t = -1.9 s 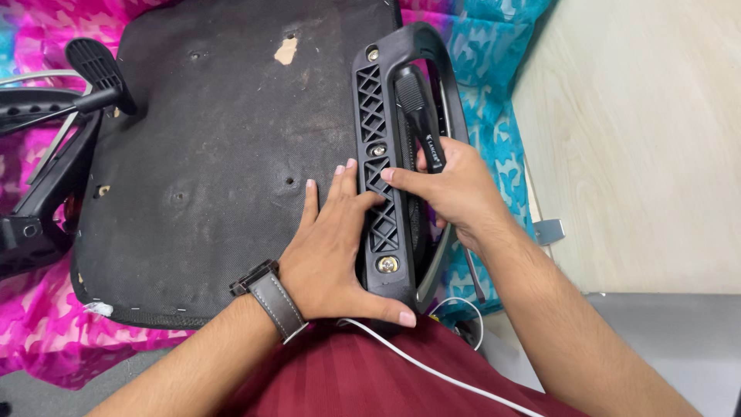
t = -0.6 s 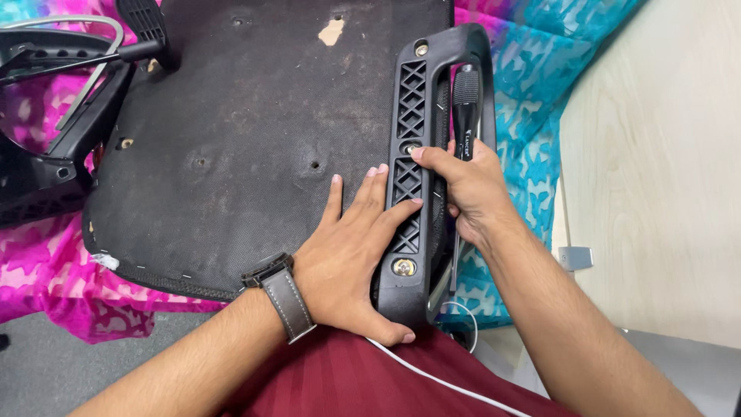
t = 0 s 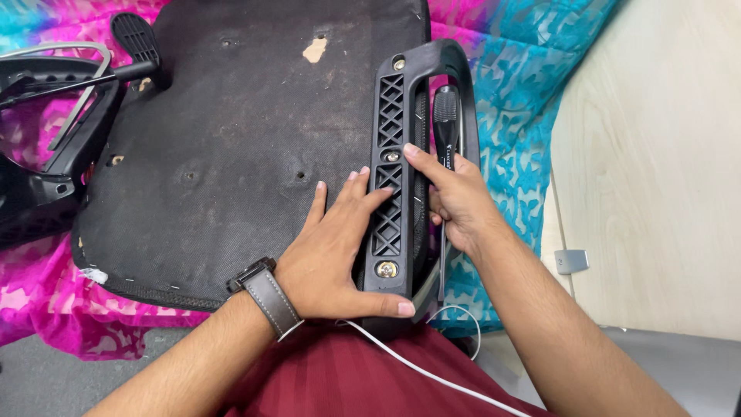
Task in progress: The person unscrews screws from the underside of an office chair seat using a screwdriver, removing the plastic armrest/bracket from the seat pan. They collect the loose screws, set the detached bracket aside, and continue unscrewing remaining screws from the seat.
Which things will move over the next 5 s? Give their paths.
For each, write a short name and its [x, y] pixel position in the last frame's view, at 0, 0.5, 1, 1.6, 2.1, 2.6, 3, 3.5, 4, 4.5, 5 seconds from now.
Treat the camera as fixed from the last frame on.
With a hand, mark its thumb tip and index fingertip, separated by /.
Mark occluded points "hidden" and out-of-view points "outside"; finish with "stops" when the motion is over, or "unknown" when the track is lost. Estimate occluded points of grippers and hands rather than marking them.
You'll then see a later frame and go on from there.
large black-handled screwdriver: [446, 168] [456, 166] [440, 163] [464, 159] [550, 106] [477, 158] [451, 160] [423, 150] [413, 127] [396, 125] [361, 124]
left hand: [410, 315]/[384, 184] [417, 256]/[379, 158] [412, 249]/[392, 153] [408, 298]/[381, 180] [388, 342]/[375, 196] [381, 325]/[372, 198] [379, 319]/[370, 198] [376, 313]/[369, 196] [375, 311]/[369, 195] [375, 310]/[369, 194] [367, 297]/[369, 192]
right hand: [411, 150]/[417, 165] [419, 149]/[433, 157] [393, 145]/[409, 162] [440, 130]/[445, 145] outside/[580, 60] [507, 68]/[481, 149] [455, 82]/[441, 154] [416, 69]/[413, 159] [382, 71]/[395, 164] [358, 79]/[376, 162] [315, 182]/[373, 197]

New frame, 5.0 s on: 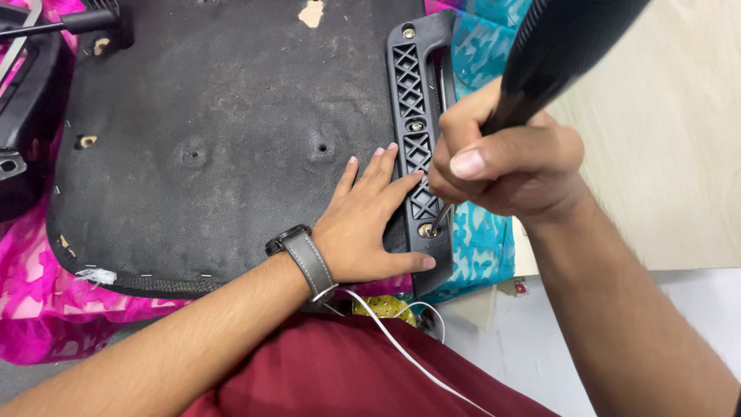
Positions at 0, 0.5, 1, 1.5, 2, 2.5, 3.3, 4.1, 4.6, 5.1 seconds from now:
large black-handled screwdriver: [521, 98] [527, 104] [554, 101] [558, 118] [558, 108] [557, 112] [546, 112] [674, 112] [483, 186] [477, 187]
left hand: [430, 267]/[418, 167] [464, 206]/[461, 208] [466, 217]/[452, 201] [466, 226]/[461, 211] [457, 199]/[468, 201] [458, 201]/[470, 203] [454, 214]/[448, 207] [427, 232]/[433, 218] [423, 227]/[422, 228] [416, 229]/[423, 220]
right hand: [472, 156]/[510, 168] [475, 152]/[479, 127] [576, 48]/[585, 13] [612, 44]/outside [571, 5]/outside outside/[596, 9] [561, 33]/[595, 11] outside [426, 124]/[442, 113] [418, 130]/[446, 88]

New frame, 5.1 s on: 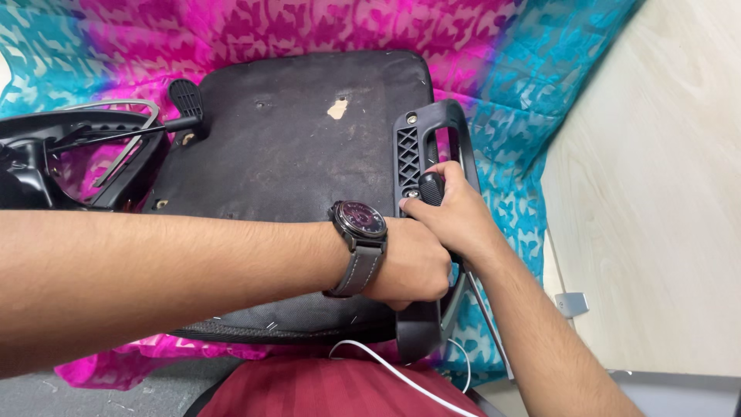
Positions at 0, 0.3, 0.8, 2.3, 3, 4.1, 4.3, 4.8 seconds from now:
large black-handled screwdriver: [461, 257] [459, 256] [454, 258] [467, 282] [552, 233] [390, 158] [391, 165] [386, 166]
pink and teal patterned cloth: [440, 52] [440, 52] [440, 52] [440, 52] [440, 52] [440, 52] [440, 52] [469, 141]
left hand: [397, 292]/[405, 284] [401, 295]/[409, 284] [390, 293]/[408, 282] [415, 370]/[401, 241] [401, 378]/[398, 241] [384, 189]/[368, 223] [374, 195]/[360, 218] [375, 193]/[357, 223]
right hand: [401, 203]/[432, 170] [402, 204]/[426, 173] [396, 203]/[425, 176] [408, 222]/[419, 216] [573, 150]/[579, 154] [426, 145]/[425, 141] [462, 166]/[461, 169] [502, 161]/[522, 166]

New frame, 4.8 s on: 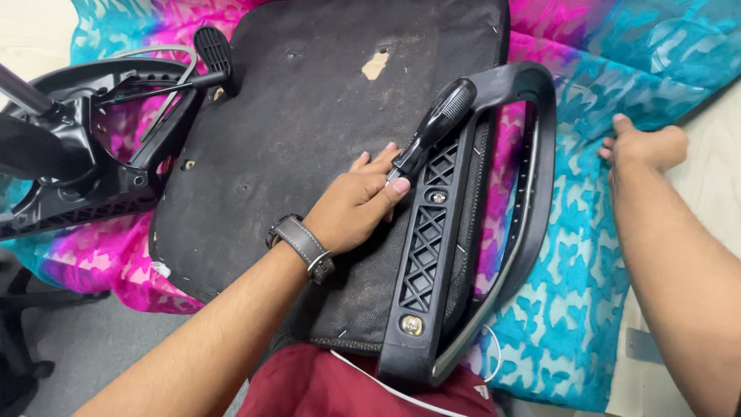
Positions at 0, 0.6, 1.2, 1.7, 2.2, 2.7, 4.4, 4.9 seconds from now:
large black-handled screwdriver: [420, 146] [419, 138] [442, 119] [533, 113] [506, 123] [554, 163] outside outside
pink and teal patterned cloth: [567, 93] [545, 46] outside stops
left hand: [400, 184]/[378, 215] [403, 179]/[383, 209] [415, 162]/[401, 181] [431, 244]/[420, 141] [401, 240]/[407, 224] [322, 225]/[292, 163] outside unknown
right hand: [618, 116]/[651, 125] [574, 94]/[583, 85] [495, 98]/[470, 110] [573, 38]/[552, 54] [524, 21]/[513, 50] [508, 105]/[510, 134] outside unknown

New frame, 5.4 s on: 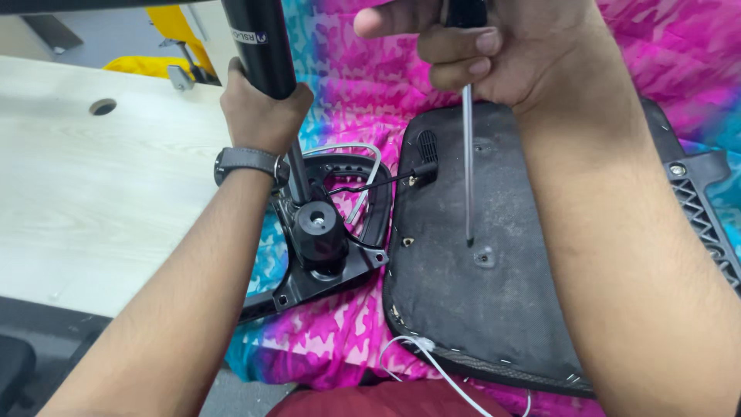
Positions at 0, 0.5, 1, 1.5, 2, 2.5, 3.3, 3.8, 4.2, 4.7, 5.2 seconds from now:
large black-handled screwdriver: [467, 70] [484, 12] [153, 48] outside outside [335, 155] [345, 178] [375, 213] [361, 210] [357, 215] [314, 222]
chair base with gas lift and tilt mechanism: [315, 226] [275, 206] [112, 155] [22, 211] outside [29, 171] stops
black loop armrest with silver trim: [347, 208] [347, 208] [347, 208] [347, 208] [347, 208] [267, 227] [275, 234] [257, 239] [268, 242] [186, 228] [151, 197]
left hand: [299, 85]/[268, 64] [281, 47]/[254, 17] outside outside outside [237, 222]/[202, 190] [254, 197]/[227, 166] [237, 197]/[208, 142] [233, 216]/[224, 163] [142, 215]/[117, 162] [111, 217]/[52, 185]

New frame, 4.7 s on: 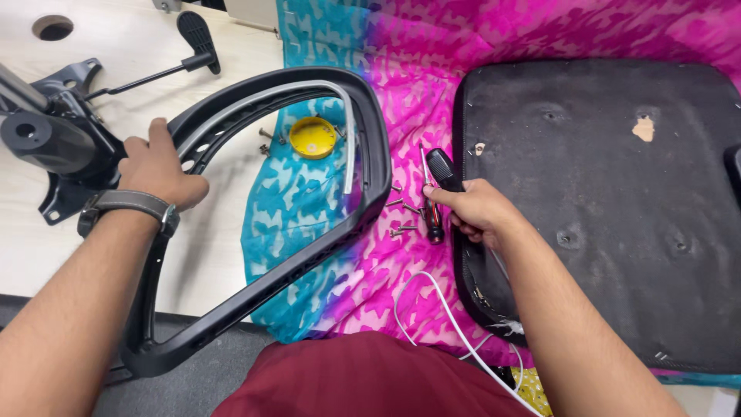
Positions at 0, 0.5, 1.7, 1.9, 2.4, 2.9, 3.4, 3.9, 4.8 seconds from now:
large black-handled screwdriver: [461, 203] [410, 208] [391, 209] [390, 208] [384, 207] [376, 208] [261, 169] [173, 128] [361, 219]
black loop armrest with silver trim: [255, 208] [217, 170] [127, 159] [126, 159] [122, 168] [132, 168] [126, 180] [103, 170] [130, 143]
left hand: [197, 191]/[157, 123] [157, 192]/[73, 149] [41, 150]/outside [39, 152]/outside [34, 167]/outside [49, 172]/outside [49, 183]/outside [110, 186]/[106, 165] [286, 145]/[282, 137]
right hand: [428, 192]/[444, 210] [376, 209]/[402, 224] [358, 206]/[384, 216] [356, 210]/[383, 218] [349, 208]/[372, 219] [341, 211]/[368, 219] [226, 172]/[249, 175] [156, 146]/[182, 135] [345, 235]/[353, 230]

